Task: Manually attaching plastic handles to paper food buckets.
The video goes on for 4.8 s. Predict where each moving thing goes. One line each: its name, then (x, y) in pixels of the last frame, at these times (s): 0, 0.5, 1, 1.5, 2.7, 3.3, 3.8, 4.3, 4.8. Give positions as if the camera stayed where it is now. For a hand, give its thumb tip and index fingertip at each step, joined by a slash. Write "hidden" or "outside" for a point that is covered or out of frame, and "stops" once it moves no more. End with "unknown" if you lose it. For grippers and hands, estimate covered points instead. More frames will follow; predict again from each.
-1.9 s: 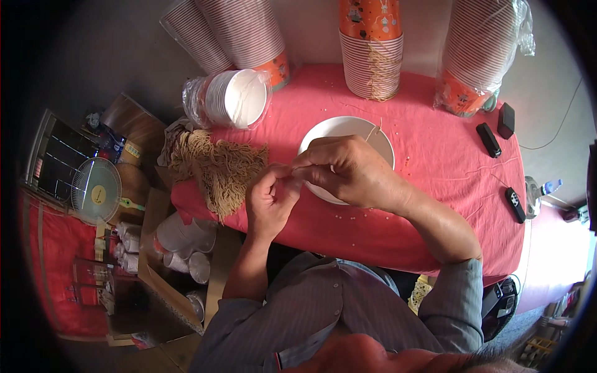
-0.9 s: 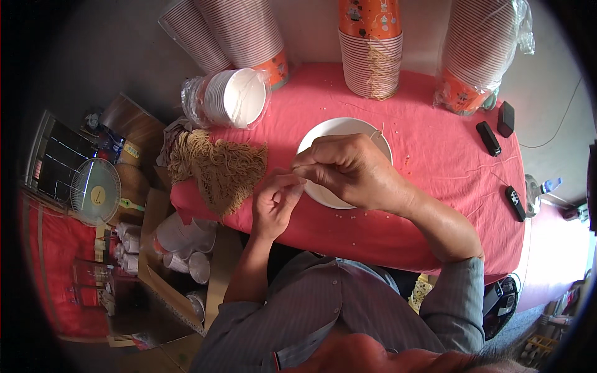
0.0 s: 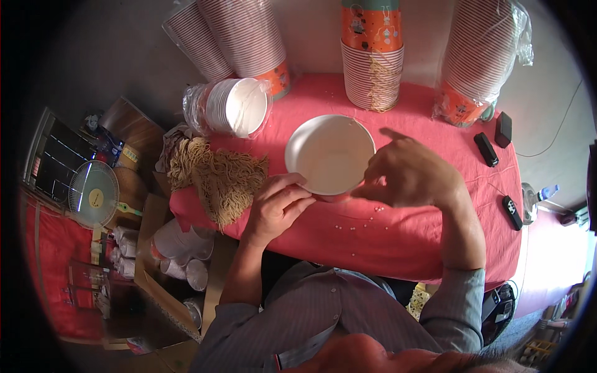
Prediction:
orange paper bucket: (330, 157) (311, 150) (310, 160) (351, 62) (371, 19) (383, 19) (369, 23) stops
tan string handle: (362, 131) (291, 171) (293, 142) hidden (384, 37) hidden hidden hidden hidden
left hand: (310, 199)/(306, 195) (290, 175)/(283, 169) (267, 141)/(267, 138) (285, 208)/(284, 202) (285, 211)/(285, 205) (288, 210)/(288, 204) (273, 202)/(271, 193) (215, 126)/(210, 114) (226, 128)/(215, 115)
right hand: (365, 193)/(373, 187) (365, 180)/(349, 164) (340, 185)/(326, 143) (407, 61)/(399, 42) outside outside outside (291, 96)/(289, 93) (235, 132)/(239, 131)

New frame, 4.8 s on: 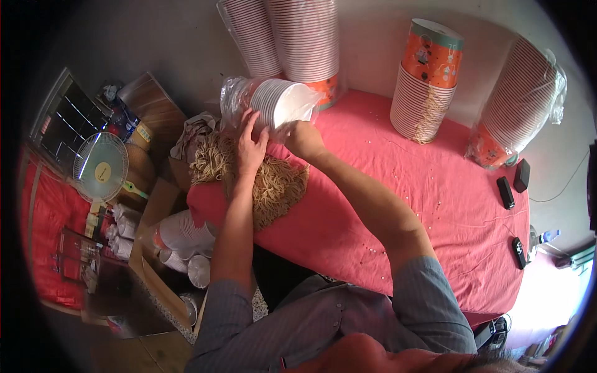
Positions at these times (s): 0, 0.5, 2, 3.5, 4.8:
orange paper bucket: (295, 110) (298, 108) (353, 143) (377, 167) (387, 167)
left hand: (267, 128)/(259, 112) (270, 130)/(262, 109) (277, 130)/(263, 110) (262, 185)/(264, 180) (352, 208)/(357, 204)
right hand: (277, 135)/(280, 134) (277, 129)/(289, 135) (382, 151)/(386, 144) (407, 180)/(401, 172) (364, 210)/(354, 197)

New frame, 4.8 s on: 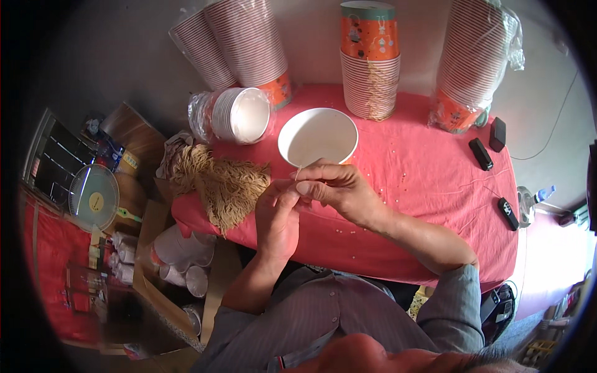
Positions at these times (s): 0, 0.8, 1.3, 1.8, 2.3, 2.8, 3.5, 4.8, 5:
orange paper bucket: (318, 143) (318, 143) (288, 156) (282, 160) (285, 159) (286, 158) (288, 151) stops
tan string handle: (298, 175) (336, 153) (347, 172) (319, 177) (307, 166) (309, 167) (313, 152) (313, 177) (311, 180)
left hand: (294, 189)/(300, 185) (276, 172)/(277, 163) (301, 168)/(298, 161) (292, 181)/(284, 160) (298, 180)/(290, 157) (299, 179)/(291, 156) (303, 168)/(302, 148) (307, 185)/(306, 180) (298, 189)/(304, 179)
right hand: (305, 188)/(295, 178) (370, 115)/(363, 121) (334, 153)/(330, 153) (313, 170)/(312, 168) (314, 171)/(312, 169) (315, 172)/(314, 169) (327, 157)/(325, 155) (321, 187)/(318, 177) (320, 187)/(318, 179)

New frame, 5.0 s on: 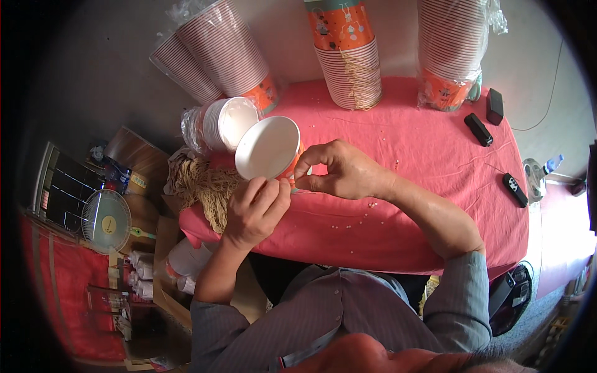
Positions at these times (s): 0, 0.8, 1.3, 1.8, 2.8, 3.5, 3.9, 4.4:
tan string handle: (293, 180) (294, 174) (289, 185) (286, 183) (285, 185) (346, 192) stops
left hand: (283, 190)/(285, 180) (291, 181)/(286, 168) (285, 182)/(283, 189) (281, 187)/(273, 177) (267, 175)/(272, 189) (281, 177)/(274, 166) (274, 174)/(272, 172) (283, 179)/(279, 178)
right hand: (302, 186)/(300, 179) (302, 178)/(300, 171) (299, 189)/(294, 179) (300, 185)/(298, 180) (299, 189)/(294, 182) (315, 167)/(314, 163) (306, 158)/(305, 156) (311, 158)/(309, 154)

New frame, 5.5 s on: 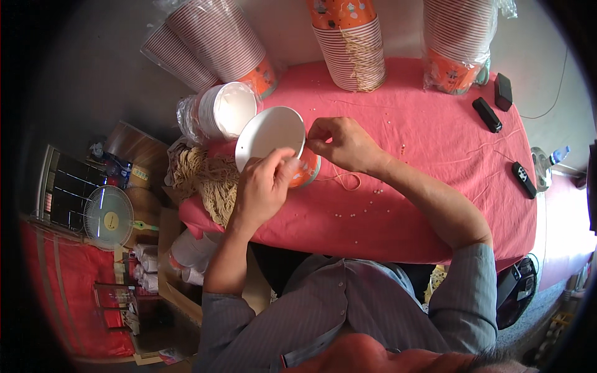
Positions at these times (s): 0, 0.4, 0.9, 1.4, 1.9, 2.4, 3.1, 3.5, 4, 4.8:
orange paper bucket: (276, 146) (274, 148) (246, 132) stops
tan string handle: (343, 177) (342, 177) (298, 142) (311, 165) (309, 165) (304, 155) (302, 163) (305, 175) (307, 183) (304, 186)
left hand: (298, 161)/(292, 155) (296, 148)/(299, 140) (262, 148)/(261, 144) (301, 186)/(299, 181) (307, 182)/(307, 175) (300, 155)/(304, 153) (277, 152)/(281, 148) (293, 162)/(296, 157) (300, 169)/(303, 167) (297, 178)/(291, 172)
right hand: (314, 144)/(316, 142) (313, 146)/(314, 144) (314, 151)/(312, 147) (305, 148)/(299, 158) (303, 154)/(303, 162) (305, 162)/(310, 163) (300, 170)/(306, 174) (301, 152)/(296, 155) (295, 161)/(290, 160) (299, 169)/(293, 164)

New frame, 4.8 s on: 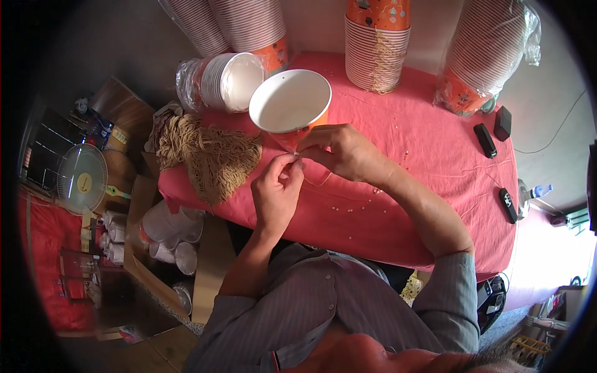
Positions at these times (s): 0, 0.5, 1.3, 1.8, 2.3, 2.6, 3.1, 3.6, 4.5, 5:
tan string handle: (308, 173) (306, 169) (306, 174) (303, 174) (305, 174) (304, 172) (306, 166) (304, 162) (304, 150) (305, 150)
left hand: (300, 164)/(295, 157) (301, 165)/(296, 157) (294, 158)/(294, 153) (291, 162)/(303, 161) (299, 163)/(302, 161) (293, 162)/(298, 161) (293, 160)/(302, 161) (293, 157)/(302, 157) (295, 151)/(306, 151) (297, 152)/(306, 153)
right hand: (308, 155)/(302, 149) (313, 154)/(302, 143) (307, 155)/(305, 151) (311, 159)/(305, 154) (308, 160)/(302, 154) (307, 150)/(299, 145) (306, 149)/(299, 147) (308, 140)/(305, 141) (308, 142)/(299, 137) (307, 145)/(303, 143)

